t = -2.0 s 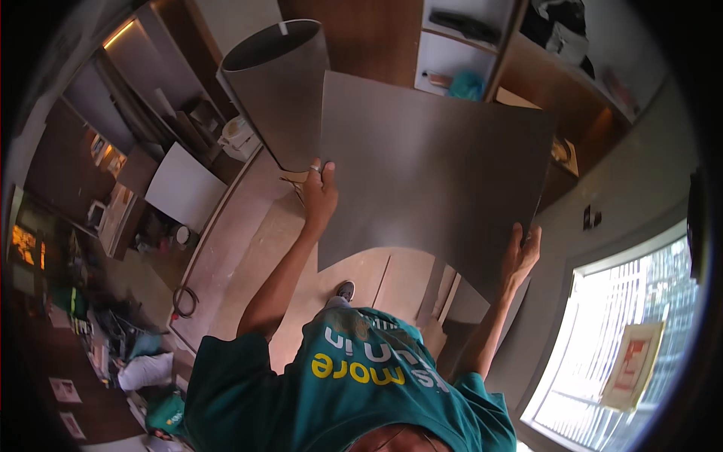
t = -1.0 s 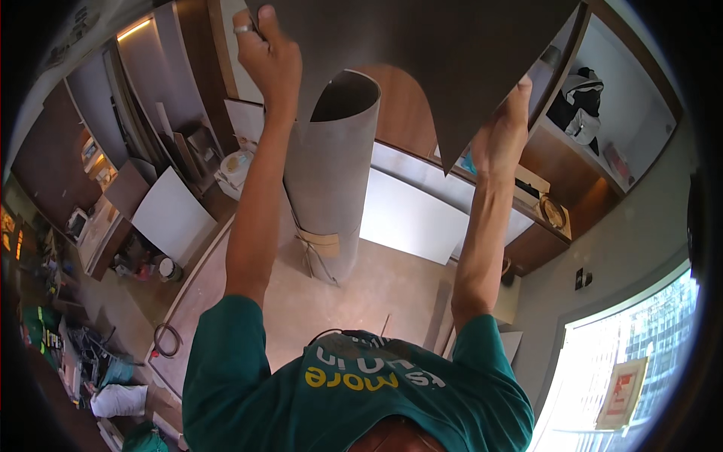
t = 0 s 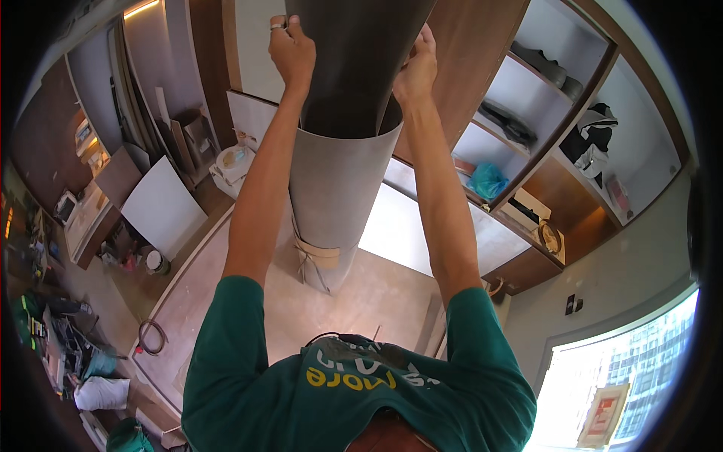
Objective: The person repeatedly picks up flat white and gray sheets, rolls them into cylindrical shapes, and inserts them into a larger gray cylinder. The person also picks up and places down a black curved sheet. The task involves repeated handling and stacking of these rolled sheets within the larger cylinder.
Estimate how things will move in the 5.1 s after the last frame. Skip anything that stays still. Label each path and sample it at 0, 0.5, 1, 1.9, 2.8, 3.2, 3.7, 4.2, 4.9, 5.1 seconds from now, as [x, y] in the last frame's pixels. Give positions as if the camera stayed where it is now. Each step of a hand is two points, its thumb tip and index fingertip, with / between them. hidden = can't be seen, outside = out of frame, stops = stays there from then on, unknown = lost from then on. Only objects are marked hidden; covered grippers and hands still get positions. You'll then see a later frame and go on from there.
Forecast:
gray flexible sheet: [356, 51] [362, 57] [369, 71] [355, 74] [336, 75] [340, 80] [341, 84] [342, 89] [347, 76] [348, 89]
left hand: [297, 18]/[296, 23] [311, 29]/[308, 34] [311, 26]/[305, 30] [281, 58]/[279, 71] [289, 50]/[281, 50] [298, 54]/[289, 65] [303, 67]/[287, 67] [306, 69]/[279, 66] [293, 100]/[285, 90] [280, 83]/[268, 78]
right hand: [418, 35]/[413, 20] [414, 48]/[412, 36] [416, 50]/[415, 38] [410, 62]/[400, 49] [401, 75]/[402, 66] [391, 89]/[393, 80] [382, 85]/[394, 72] [370, 102]/[391, 77] [453, 70]/[444, 72] [457, 47]/[458, 49]

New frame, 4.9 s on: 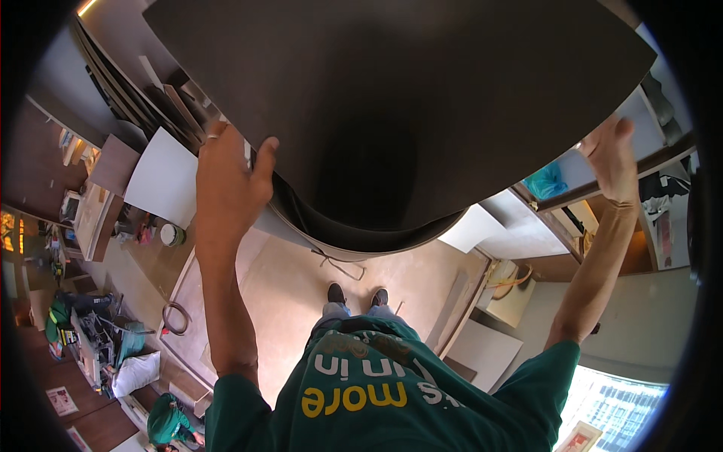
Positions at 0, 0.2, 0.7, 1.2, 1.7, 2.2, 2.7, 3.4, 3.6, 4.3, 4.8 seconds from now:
gray flexible sheet: [384, 102] [381, 99] [382, 132] [366, 110] [380, 127] [378, 129] [379, 140] [379, 140] [379, 140] hidden hidden
left hand: [269, 135]/[253, 110] [234, 108]/[218, 91] [272, 116]/[261, 109] [180, 62]/[203, 38] [295, 64]/[306, 44] [300, 95]/[316, 71] [318, 84]/[313, 57] [306, 80]/[302, 63] [299, 59]/[301, 29] [267, 26]/[264, 5] [435, 419]/[441, 416]
right hand: [600, 126]/[569, 100] [603, 64]/[590, 54] [529, 91]/[530, 85] [600, 65]/[552, 48] [488, 82]/[480, 63] [473, 101]/[468, 74] [471, 104]/[471, 95] [477, 172]/[478, 158] [459, 189]/[467, 174] [498, 265]/[502, 266] [380, 423]/[379, 426]

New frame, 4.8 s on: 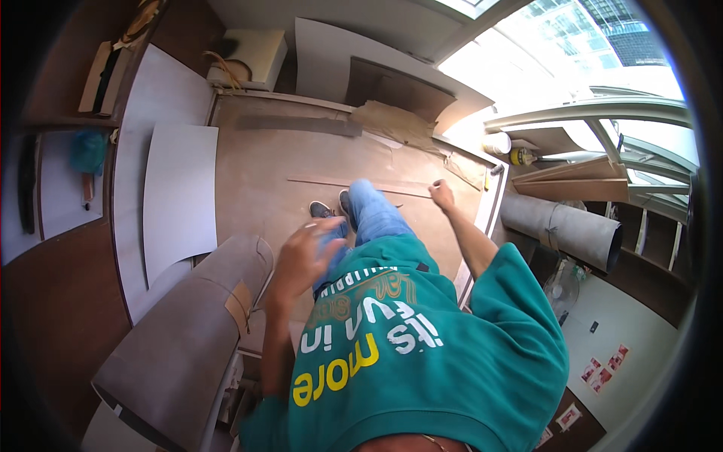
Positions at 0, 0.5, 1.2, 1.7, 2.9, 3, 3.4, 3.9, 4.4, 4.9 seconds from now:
black curved sheet with white marks: [395, 90] [395, 90] [395, 86] [390, 84] [403, 45] [401, 38] [397, 16] [311, 100] [313, 129] [411, 94]
left hand: [340, 240]/[338, 223] [315, 194]/[305, 189] [382, 207]/[379, 210] [392, 214]/[388, 217] [398, 218]/[396, 219] [399, 219]/[396, 219] [394, 213]/[390, 211] [407, 143]/[366, 129] [350, 149]/[321, 151] [396, 103]/[390, 103]
right hand: [429, 188]/[435, 185] [416, 166]/[421, 164] [417, 99]/[418, 88] [413, 89]/[412, 83] [442, 44]/[441, 42] [445, 33]/[444, 31] outside [416, 124]/[409, 116] [384, 152]/[361, 135] [419, 124]/[405, 107]

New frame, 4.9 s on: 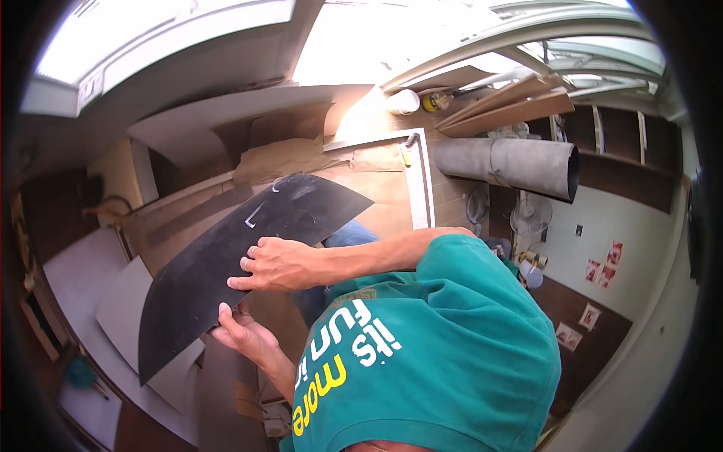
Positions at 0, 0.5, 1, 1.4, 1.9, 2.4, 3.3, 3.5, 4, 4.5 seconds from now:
black curved sheet with white marks: [232, 254] [241, 189] [213, 168] [221, 161] [230, 160] [233, 163] [244, 163] [243, 157] stops
gray sheet with white back: [277, 127] [277, 127] [277, 127] [277, 127] [261, 129] [253, 130] [245, 125] [243, 129] [250, 127] [247, 134]
left hand: [220, 305]/[218, 294] [230, 216]/[217, 218] [224, 181]/[213, 181] [219, 172]/[212, 171] [232, 170]/[224, 167] [239, 173]/[230, 173] [247, 168]/[232, 168] [247, 162]/[232, 162] [249, 157]/[234, 159] [253, 155]/[238, 158]
right hand: [259, 283]/[235, 278] [279, 197]/[248, 192] [270, 187]/[248, 155] [305, 111]/[302, 104] [291, 112]/[286, 109] [290, 110]/[290, 111] [277, 104]/[276, 103] [275, 109]/[273, 107] [283, 111]/[281, 110] [272, 119]/[273, 113]

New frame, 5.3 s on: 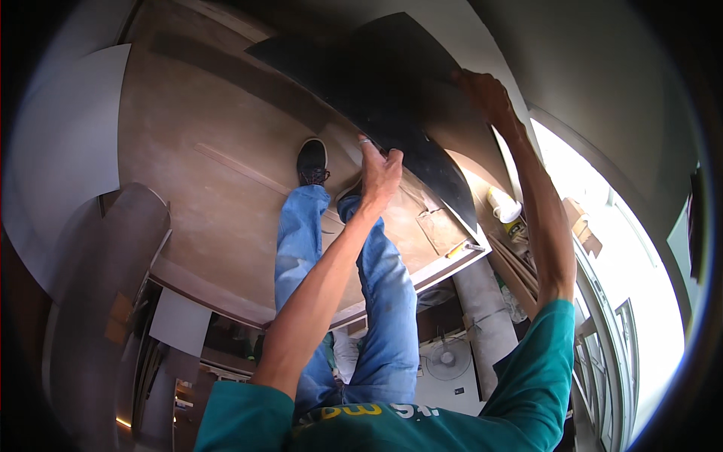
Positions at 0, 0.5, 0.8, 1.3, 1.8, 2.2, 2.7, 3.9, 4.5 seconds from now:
black curved sheet with white marks: [373, 113] [401, 120] [413, 108] [441, 38] stops
gray sheet with white back: [412, 73] [521, 84] [590, 122] [650, 210] hidden hidden [151, 308] [188, 237] [192, 195]
left hand: [394, 150]/[378, 128] [402, 139]/[389, 119] [426, 114]/[408, 94] [431, 146]/[420, 123] [379, 226]/[377, 209] outside/[215, 448] [215, 292]/[206, 280] [222, 205]/[200, 197] [243, 189]/[208, 166]
right hand: [456, 75]/[463, 80] [567, 133]/[560, 122] [653, 211]/[635, 231] unknown

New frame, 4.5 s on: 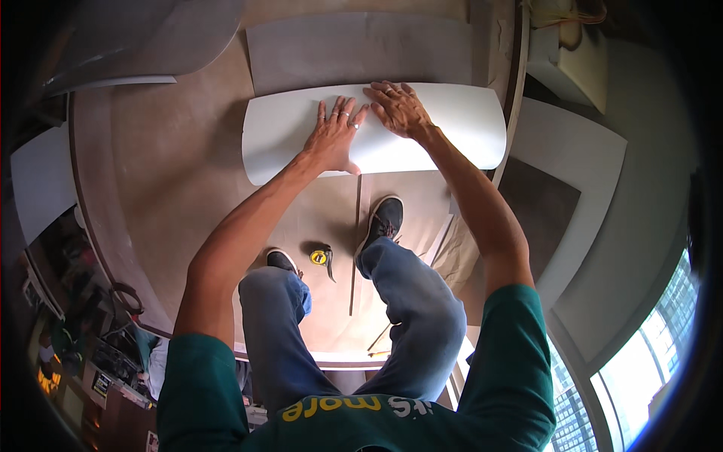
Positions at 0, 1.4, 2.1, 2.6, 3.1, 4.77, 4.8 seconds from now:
gray sheet with white back: [371, 119] [374, 130] [378, 135] [375, 140] [375, 141] [383, 137] [383, 136]
left hand: [354, 170]/[363, 106] [348, 169]/[361, 109] [346, 173]/[344, 119] [353, 173]/[366, 123] [352, 162]/[360, 119] [367, 134]/[378, 116] [366, 134]/[376, 115]
right hand: [373, 106]/[369, 89] [368, 103]/[361, 103] [362, 123]/[365, 120] [377, 190]/[373, 134] [383, 182]/[370, 127] [403, 173]/[392, 143] [402, 175]/[393, 147]

